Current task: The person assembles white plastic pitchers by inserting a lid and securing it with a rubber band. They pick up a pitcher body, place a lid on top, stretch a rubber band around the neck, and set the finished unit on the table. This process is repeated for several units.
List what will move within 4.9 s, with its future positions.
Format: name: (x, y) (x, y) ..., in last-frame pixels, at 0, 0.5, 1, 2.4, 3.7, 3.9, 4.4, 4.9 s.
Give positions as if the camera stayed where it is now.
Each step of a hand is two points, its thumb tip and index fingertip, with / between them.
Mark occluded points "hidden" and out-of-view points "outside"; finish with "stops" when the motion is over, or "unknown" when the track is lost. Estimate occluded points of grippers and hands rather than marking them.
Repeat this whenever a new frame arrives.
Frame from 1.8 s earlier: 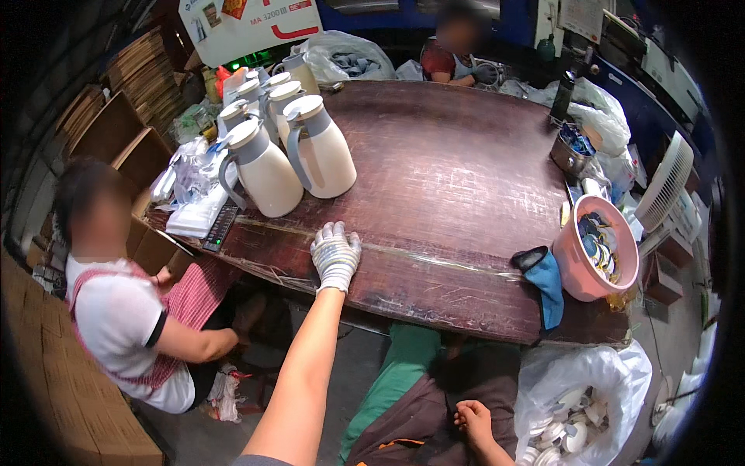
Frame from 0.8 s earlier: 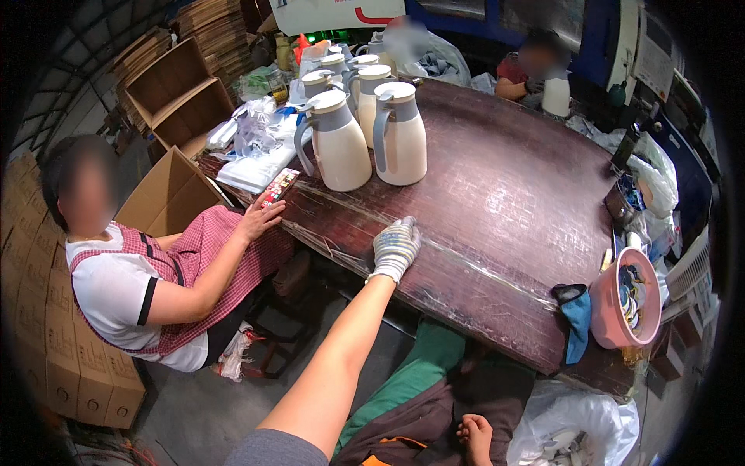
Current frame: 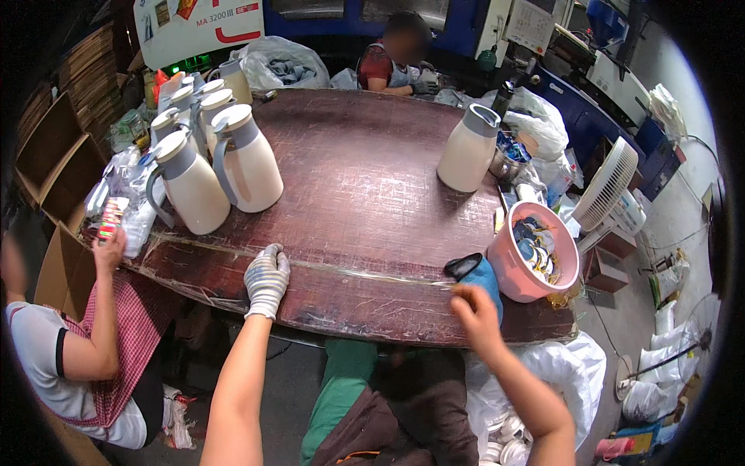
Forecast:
white pitcher with gray handle: (468, 150) (466, 151) (443, 200) (436, 424) (415, 439) (440, 431) (424, 447) (443, 395)
round white pitcher lid: hidden hidden hidden (484, 418) (442, 423) (460, 384) (453, 405) (441, 349)
left hand: (281, 254)/(277, 247) (287, 258)/(284, 255) (281, 256)/(280, 253) (427, 438)/(422, 422) (413, 382)/(413, 377) (426, 428)/(423, 407) (394, 430)/(398, 420) (429, 415)/(427, 417)
right hand: (455, 302)/(455, 295) (474, 146)/(486, 115) (483, 217)/(488, 210) (479, 443)/(492, 389) (426, 444)/(427, 412) (448, 391)/(452, 367) (433, 440)/(433, 399) (531, 246)/(529, 239)

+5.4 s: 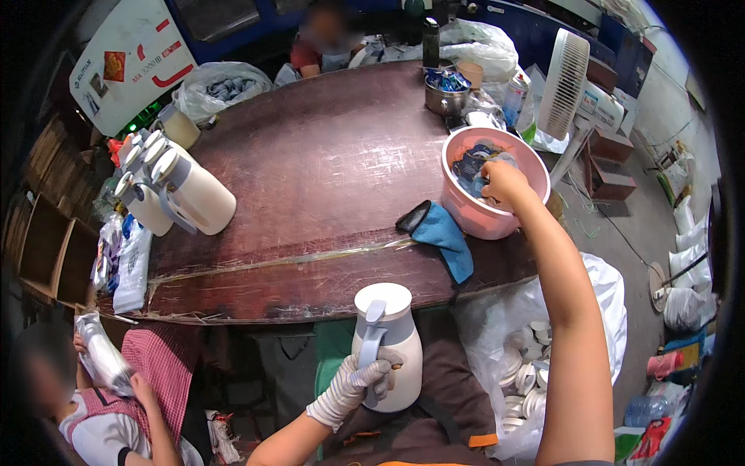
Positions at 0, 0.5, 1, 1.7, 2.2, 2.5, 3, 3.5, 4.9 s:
white pitcher with gray handle: (388, 352) (381, 365) (380, 367) (386, 380) (371, 380) (365, 385) (354, 400) (93, 407) hidden
round white pitcher lid: (383, 301) (371, 313) (384, 315) (386, 322) (364, 324) (358, 332) (344, 357) (86, 338) (77, 401)
round blue tag with elastic band: hidden (485, 195) (374, 347) (370, 340) (433, 327) (401, 374) (362, 370) (154, 291) hidden
left hand: (386, 362)/(398, 363) (345, 338)/(383, 351) (364, 342)/(368, 340) (376, 357)/(352, 325) (350, 355)/(347, 339) (348, 350)/(344, 341) (344, 368)/(337, 351) (169, 293)/(158, 291) (245, 279)/(230, 271)
right hand: (488, 190)/(487, 172) (494, 188)/(492, 186) (411, 348)/(418, 349) (380, 346)/(374, 322) (443, 323)/(437, 314) (409, 375)/(410, 376) (417, 387)/(417, 386) (425, 380)/(416, 378) (340, 201)/(335, 170)

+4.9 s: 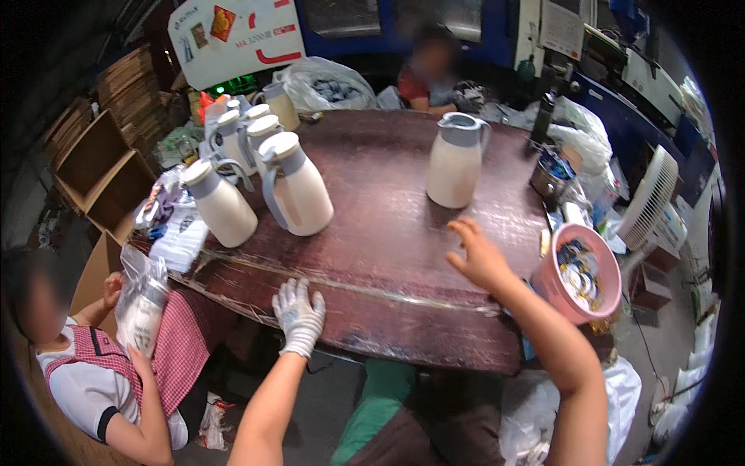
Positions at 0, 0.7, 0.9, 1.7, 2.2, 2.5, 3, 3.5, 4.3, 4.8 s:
white pitcher with gray handle: (455, 163) (442, 209) (431, 396) (449, 441) (453, 459) (446, 462) (421, 465) (427, 460) (458, 428) (455, 417)
round white pitcher lid: hidden hidden hidden hidden (498, 437) (490, 444) outside (470, 448) (474, 379) (465, 365)
left hand: (317, 295)/(302, 281) (322, 299)/(306, 283) (337, 301)/(340, 293) (453, 408)/(449, 400) (456, 459)/(452, 443) (447, 459)/(449, 440) (465, 419)/(470, 410) (435, 414)/(441, 398) (447, 431)/(453, 426) (445, 413)/(450, 409)
right hand: (450, 257)/(453, 225) (474, 217)/(485, 204) (474, 395)/(493, 369) (566, 424)/(575, 412) (505, 439)/(507, 415) (468, 448)/(490, 417) outside outside/(446, 448) (555, 287)/(553, 277) (560, 263)/(559, 256)

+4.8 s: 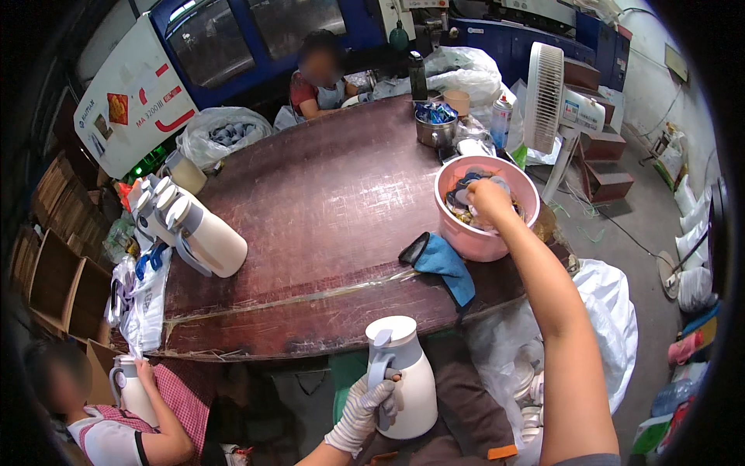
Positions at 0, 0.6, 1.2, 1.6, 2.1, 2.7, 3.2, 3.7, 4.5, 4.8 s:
white pitcher with gray handle: (402, 382) (391, 394) (381, 396) (371, 407) (376, 407) (371, 410) (373, 415) (378, 409) (320, 421) (289, 404)
round white pitcher lid: (391, 331) (382, 344) (379, 346) (367, 356) (373, 353) (361, 358) (357, 362) (359, 359) (243, 364) (201, 343)
round white tag with elastic band: hidden (421, 366) (359, 365) (363, 367) (365, 367) (426, 354) (404, 370) (340, 374) hidden hidden
left hand: (390, 381)/(398, 376) (379, 375)/(386, 369) (354, 363)/(358, 361) (364, 370)/(359, 359) (374, 374)/(360, 350) (356, 380)/(350, 361) (352, 365)/(343, 356) (353, 362)/(346, 357) (247, 383)/(262, 371) (213, 371)/(228, 358)
right hand: (472, 198)/(470, 193) (427, 362)/(434, 361) (420, 358)/(417, 364) (397, 362)/(383, 346) (379, 369)/(369, 348) (434, 354)/(431, 351) (415, 368)/(413, 369) (392, 400)/(409, 359) (441, 381)/(429, 385) (442, 387)/(431, 393)

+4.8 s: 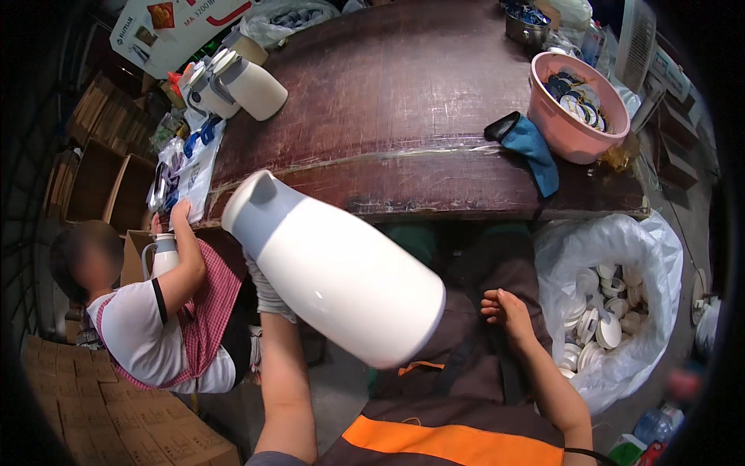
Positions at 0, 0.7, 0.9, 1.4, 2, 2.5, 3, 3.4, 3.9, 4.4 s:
white pitcher with gray handle: (338, 274) (230, 140) (210, 120) stops
round white pitcher lid: (243, 198) (197, 120) (183, 102) stops
left hand: (252, 238)/(272, 223) (258, 161)/(222, 153) (301, 180)/(282, 173) (319, 183)/(297, 173) (319, 185)/(295, 174) (318, 185)/(301, 177) stops
right hand: (500, 290)/(486, 295) (479, 303)/(476, 302) (476, 306)/(475, 303) (475, 304)/(475, 300) (471, 307)/(473, 300) (469, 308)/(472, 301) (468, 309)/(472, 302) (468, 309)/(471, 303) stops

